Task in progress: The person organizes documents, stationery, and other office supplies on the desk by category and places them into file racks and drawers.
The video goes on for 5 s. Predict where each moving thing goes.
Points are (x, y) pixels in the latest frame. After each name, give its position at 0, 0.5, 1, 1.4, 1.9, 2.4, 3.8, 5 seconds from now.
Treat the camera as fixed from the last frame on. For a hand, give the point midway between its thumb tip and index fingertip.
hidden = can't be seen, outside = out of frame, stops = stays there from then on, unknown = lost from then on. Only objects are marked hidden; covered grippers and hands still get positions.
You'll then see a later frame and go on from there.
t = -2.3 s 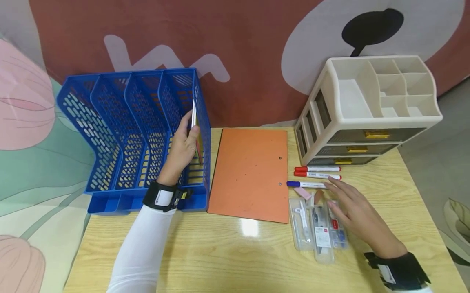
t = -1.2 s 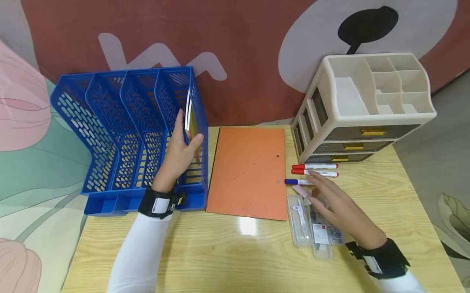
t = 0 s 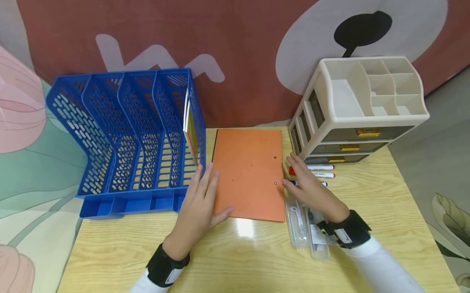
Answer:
orange folder: (247, 173) (247, 173) (247, 173) (246, 174) (246, 173) (248, 170) (261, 167) (265, 156)
left hand: (228, 189) (238, 190) (244, 188) (239, 185) (241, 186) (242, 185) (224, 159) (218, 152)
right hand: (287, 169) (284, 164) (282, 162) (283, 160) (287, 159) (285, 159) (298, 162) (290, 191)

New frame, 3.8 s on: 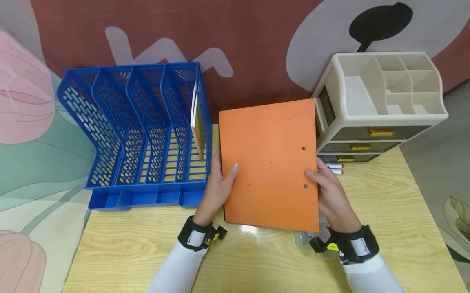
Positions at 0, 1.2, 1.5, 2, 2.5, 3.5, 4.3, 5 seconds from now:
orange folder: (269, 164) (273, 153) (279, 143) (275, 119) (248, 131) (230, 121) (233, 133) (219, 148)
left hand: (231, 155) (225, 148) (230, 146) (237, 135) (236, 131) (232, 145) (216, 151) (193, 156)
right hand: (307, 160) (297, 190) (300, 182) (295, 167) (279, 161) (255, 176) (301, 141) (287, 158)

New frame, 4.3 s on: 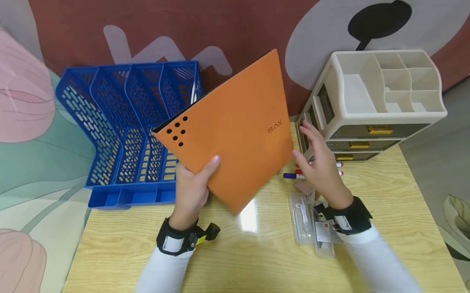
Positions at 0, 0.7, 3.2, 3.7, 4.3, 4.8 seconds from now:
orange folder: (231, 132) (218, 147) hidden hidden (77, 128) (86, 109)
left hand: (215, 150) (191, 154) unknown
right hand: (299, 140) (285, 157) (312, 183) (315, 183) stops

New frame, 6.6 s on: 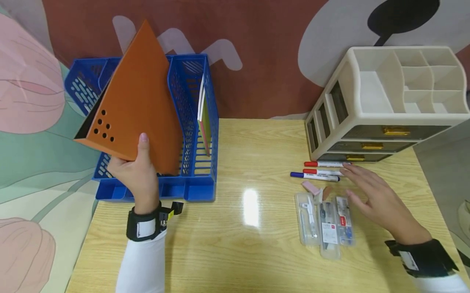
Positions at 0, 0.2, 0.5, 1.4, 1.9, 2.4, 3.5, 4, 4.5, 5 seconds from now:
orange folder: (138, 107) (144, 110) (148, 113) (156, 112) stops
left hand: (137, 130) (144, 133) (150, 135) (164, 138) (157, 141) (144, 156) (260, 193) (300, 216) (332, 235) (350, 248)
right hand: (344, 182) (345, 184) (346, 186) (356, 183) (356, 183) (354, 186) (353, 176) (341, 177) (336, 177) (334, 177)

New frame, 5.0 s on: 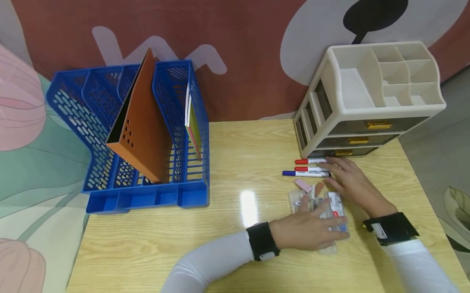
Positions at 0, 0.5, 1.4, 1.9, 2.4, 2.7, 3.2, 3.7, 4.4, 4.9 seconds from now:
red-capped marker: (315, 161) (315, 163) (301, 163) (288, 161) (280, 159) (273, 156) (266, 152) stops
red-capped marker: (314, 168) (313, 169) (301, 170) (291, 165) (282, 163) (277, 161) (269, 157) (273, 156) stops
blue-capped marker: (306, 173) (305, 174) (298, 174) (287, 170) (279, 167) (273, 165) (266, 161) (271, 161) stops
pink eraser: (303, 185) (303, 185) (296, 184) (286, 181) (274, 173) (270, 170) (263, 166) stops
brown eraser: (319, 188) (319, 188) (310, 186) (297, 182) (290, 182) (286, 179) (277, 176) stops
clear case with white tool: (300, 213) (297, 213) (284, 208) (268, 205) (254, 202) (247, 198) (240, 194) stops
clear compass case with label: (324, 225) (323, 226) (309, 222) (293, 215) (279, 208) (271, 203) (262, 198) stops
small clear case with red logo: (338, 215) (337, 215) (324, 208) (309, 201) (297, 200) (291, 197) (282, 190) stops
left hand: (344, 241) (336, 240) (319, 232) (303, 224) (289, 218) (282, 213) (272, 205) (270, 196) (256, 190) (250, 198)
right hand: (324, 173) (322, 175) (312, 174) (299, 179) (290, 177) (285, 173) (276, 168) (290, 165) (347, 153) (388, 132)

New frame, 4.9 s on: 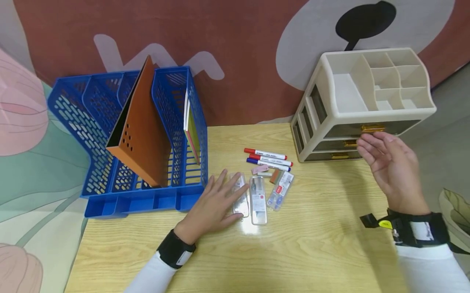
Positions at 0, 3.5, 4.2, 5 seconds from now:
left hand: (248, 201) (243, 205) (251, 195) (253, 186)
right hand: (381, 135) (389, 190) (320, 181) (285, 166)

